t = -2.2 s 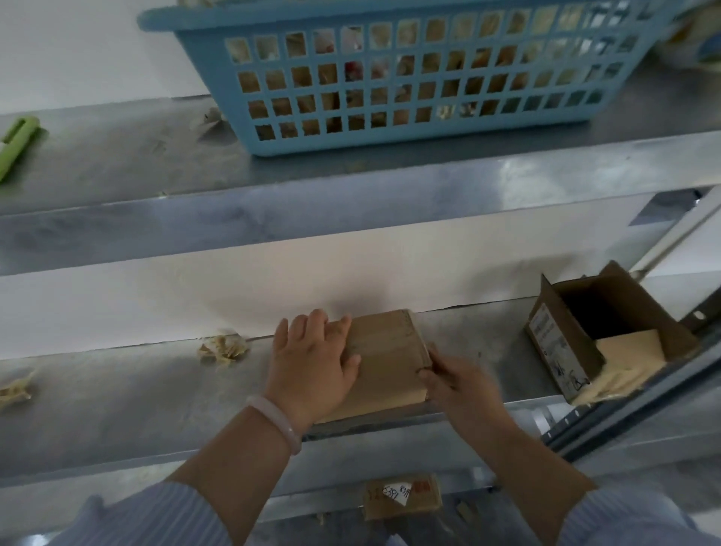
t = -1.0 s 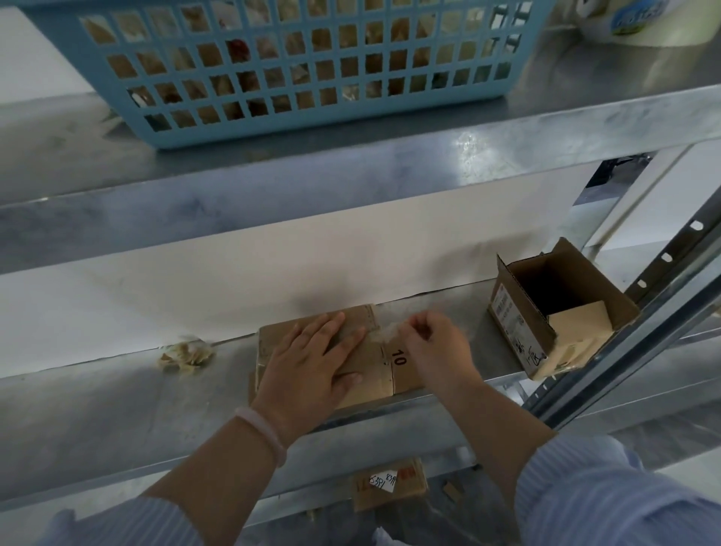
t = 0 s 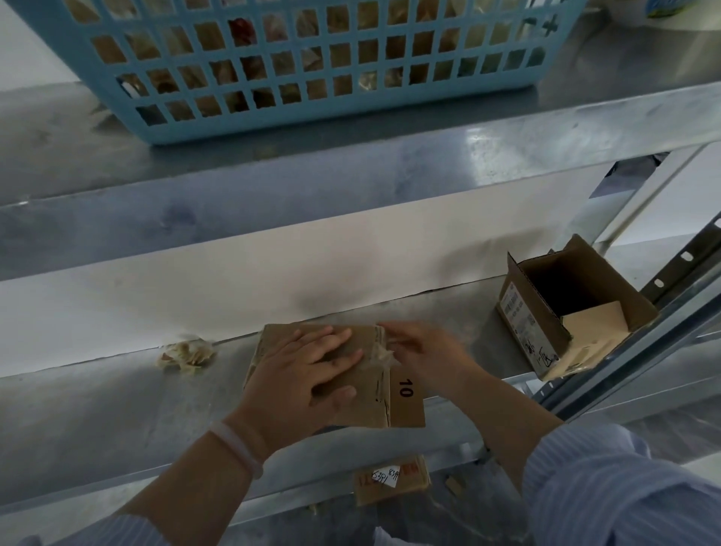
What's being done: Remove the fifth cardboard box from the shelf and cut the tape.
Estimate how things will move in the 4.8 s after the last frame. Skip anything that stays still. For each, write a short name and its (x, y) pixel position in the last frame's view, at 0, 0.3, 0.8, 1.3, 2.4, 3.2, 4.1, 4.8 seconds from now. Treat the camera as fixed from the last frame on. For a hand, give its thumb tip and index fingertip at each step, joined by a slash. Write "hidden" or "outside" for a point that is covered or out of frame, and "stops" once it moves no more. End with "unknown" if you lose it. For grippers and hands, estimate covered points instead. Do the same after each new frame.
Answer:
small scrap of clear tape: (383, 350) (379, 353) (378, 353) (377, 352) hidden (380, 333) hidden (381, 335)
left hand: (351, 382)/(360, 348) (338, 378)/(354, 356) (337, 375)/(354, 359) (338, 374)/(353, 357) stops
right hand: (389, 344)/(376, 324) (388, 342)/(379, 336) (384, 325)/(369, 331) (373, 337)/(375, 336) (365, 346)/(372, 348) (384, 342)/(389, 334) (386, 325)/(392, 329) (379, 338)/(381, 322)

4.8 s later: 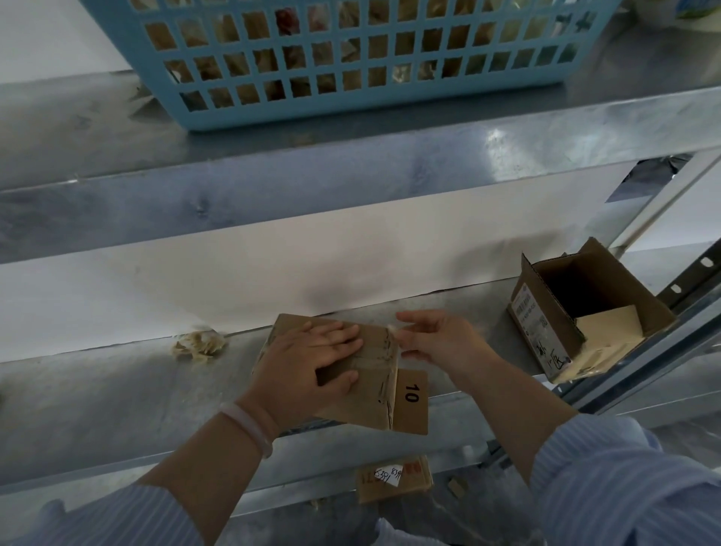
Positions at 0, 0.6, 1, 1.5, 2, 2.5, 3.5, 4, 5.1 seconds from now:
small scrap of clear tape: (393, 331) (394, 327) hidden hidden hidden hidden hidden hidden (427, 337)
left hand: (355, 369)/(363, 336) (355, 368)/(363, 335) (355, 370)/(362, 335) (355, 368)/(362, 334) (369, 353)/(366, 334) (383, 355)/(372, 344) (385, 353)/(384, 355) (385, 354)/(386, 353) (392, 351)/(383, 357)
right hand: (391, 334)/(393, 318) (396, 327)/(394, 327) (390, 336)/(390, 339) (414, 333)/(425, 322) (430, 312)/(423, 304) (428, 309)/(431, 306) (428, 312)/(432, 311) (430, 309)/(439, 306) (375, 414)/(395, 319)

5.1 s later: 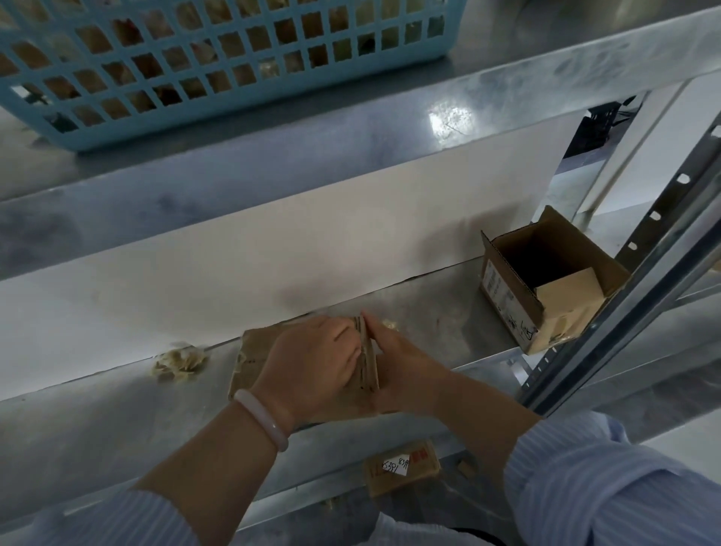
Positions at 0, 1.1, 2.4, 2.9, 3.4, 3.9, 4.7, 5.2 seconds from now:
small brown cardboard box marked 10: (310, 371) (337, 346) (297, 350) (302, 340) (306, 360) (310, 353) (310, 352) (303, 354)
crumpled strip of packing tape: hidden hidden hidden (241, 325) (278, 324) (285, 331) (289, 336) hidden
left hand: (355, 343)/(350, 350) (327, 302)/(327, 308) (227, 338)/(230, 345) (221, 321)/(235, 323) (248, 318)/(259, 321) (271, 325)/(272, 319) (290, 335)/(291, 318) (277, 351)/(291, 335)
right hand: (348, 408)/(363, 312) (331, 366)/(352, 251) (270, 375)/(289, 348) (283, 363)/(286, 290) (323, 391)/(337, 308) (339, 383)/(315, 333) stops

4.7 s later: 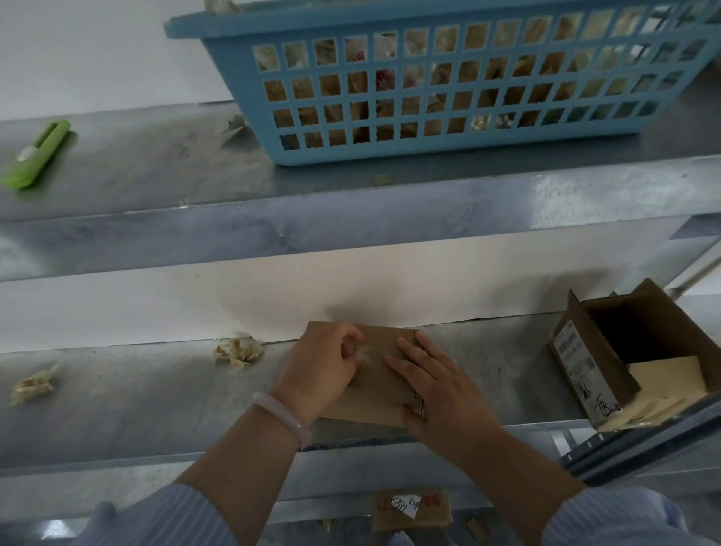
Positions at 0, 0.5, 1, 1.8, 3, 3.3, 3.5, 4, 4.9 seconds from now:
small brown cardboard box marked 10: (375, 374) (368, 375) (364, 377) (357, 372) (348, 379) stops
crumpled strip of packing tape: (359, 353) hidden hidden (307, 346) (285, 357) (293, 365) (304, 367) (290, 352) (301, 364)
left hand: (361, 353)/(364, 336) (349, 367)/(362, 354) (351, 351)/(352, 348) (323, 340)/(315, 349) (278, 349)/(285, 335) (286, 360)/(284, 355) (285, 365)/(301, 350) (274, 358)/(285, 348) (303, 364)/(294, 368)
right hand: (402, 411)/(387, 358) (401, 408)/(389, 357) (372, 402)/(367, 356) (369, 395)/(366, 356) (370, 400)/(364, 359) (371, 402)/(366, 362) (371, 401)/(366, 361) (372, 401)/(365, 361) (328, 393)/(338, 359)

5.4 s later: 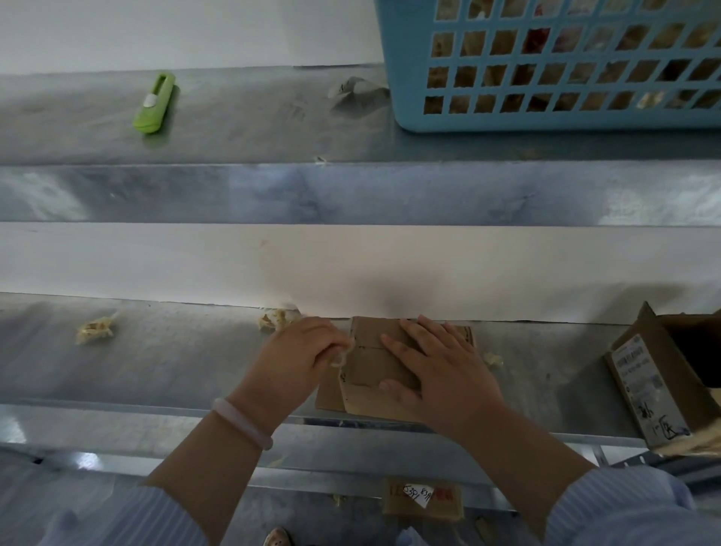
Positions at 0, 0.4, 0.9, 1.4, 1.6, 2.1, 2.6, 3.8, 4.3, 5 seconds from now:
crumpled strip of packing tape: (341, 355) (350, 346) (341, 342) (337, 343) (335, 344) (346, 348) (343, 350) (349, 348) (350, 335) (345, 335)
left hand: (342, 343)/(350, 343) (370, 356)/(359, 335) (339, 343)/(334, 338) (330, 341)/(335, 346) (332, 345)/(334, 347) (343, 365)/(341, 371) (329, 370)/(331, 375) (326, 352)/(341, 338) (345, 343)/(344, 335) (346, 343)/(343, 318)

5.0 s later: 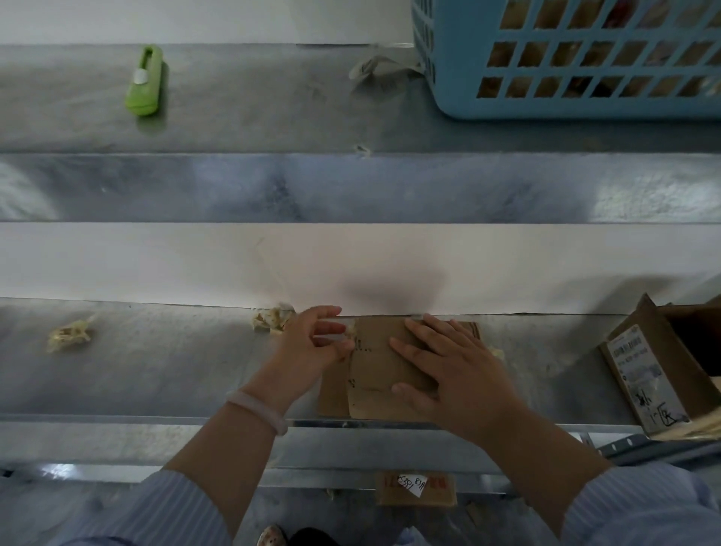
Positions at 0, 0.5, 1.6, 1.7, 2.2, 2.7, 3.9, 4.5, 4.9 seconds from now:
small brown cardboard box marked 10: (403, 368) (405, 370) (405, 368) (404, 369) (404, 370) (407, 372) (417, 358) (418, 349) (423, 385)
crumpled strip of packing tape: (349, 334) (346, 325) (350, 316) (350, 316) (314, 312) hidden hidden hidden hidden
left hand: (350, 344)/(346, 317) (346, 328)/(342, 323) (349, 314)/(349, 309) (352, 316)/(353, 305) (327, 309)/(315, 310) (319, 315)/(322, 304) (381, 371)/(366, 297) (339, 356)/(351, 290) (327, 427)/(380, 406)
right hand: (396, 381)/(394, 342) (396, 381)/(393, 341) (398, 381)/(396, 343) (397, 382)/(395, 343) (397, 385)/(393, 345) (405, 387)/(403, 343) (435, 374)/(463, 313) (492, 351)/(491, 307) (477, 361)/(475, 360)

